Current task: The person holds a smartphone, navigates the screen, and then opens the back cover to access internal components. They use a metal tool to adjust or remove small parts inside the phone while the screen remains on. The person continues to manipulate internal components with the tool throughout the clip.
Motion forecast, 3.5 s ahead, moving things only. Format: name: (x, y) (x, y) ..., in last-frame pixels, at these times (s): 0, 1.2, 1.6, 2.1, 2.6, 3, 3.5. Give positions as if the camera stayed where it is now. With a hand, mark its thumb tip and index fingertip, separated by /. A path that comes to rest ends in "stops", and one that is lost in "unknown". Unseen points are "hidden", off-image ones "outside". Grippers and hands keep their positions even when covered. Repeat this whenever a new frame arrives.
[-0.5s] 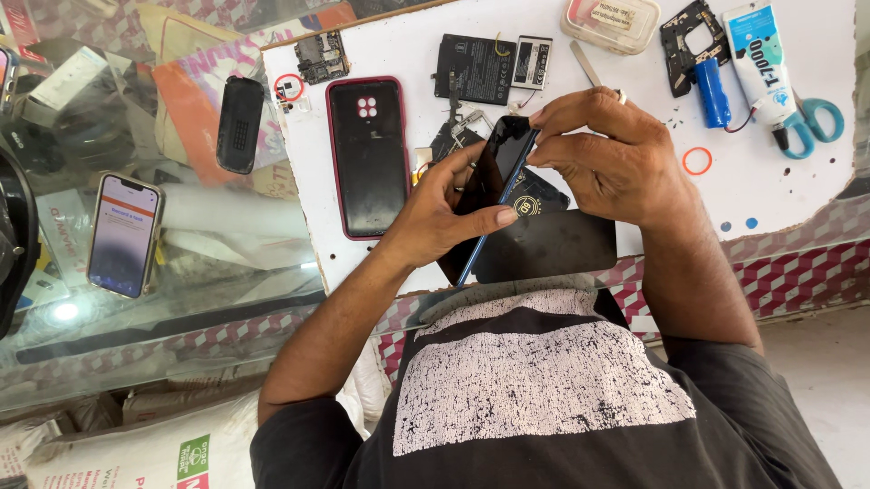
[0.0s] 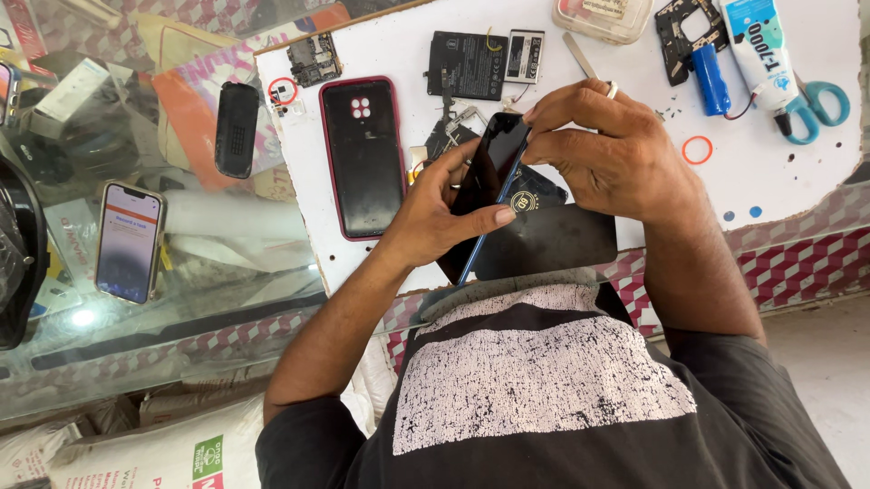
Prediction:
right hand: (551, 146)/(531, 155) (544, 147)/(527, 150) (546, 138)/(541, 147) (548, 125)/(548, 136) (558, 126)/(543, 140) stops

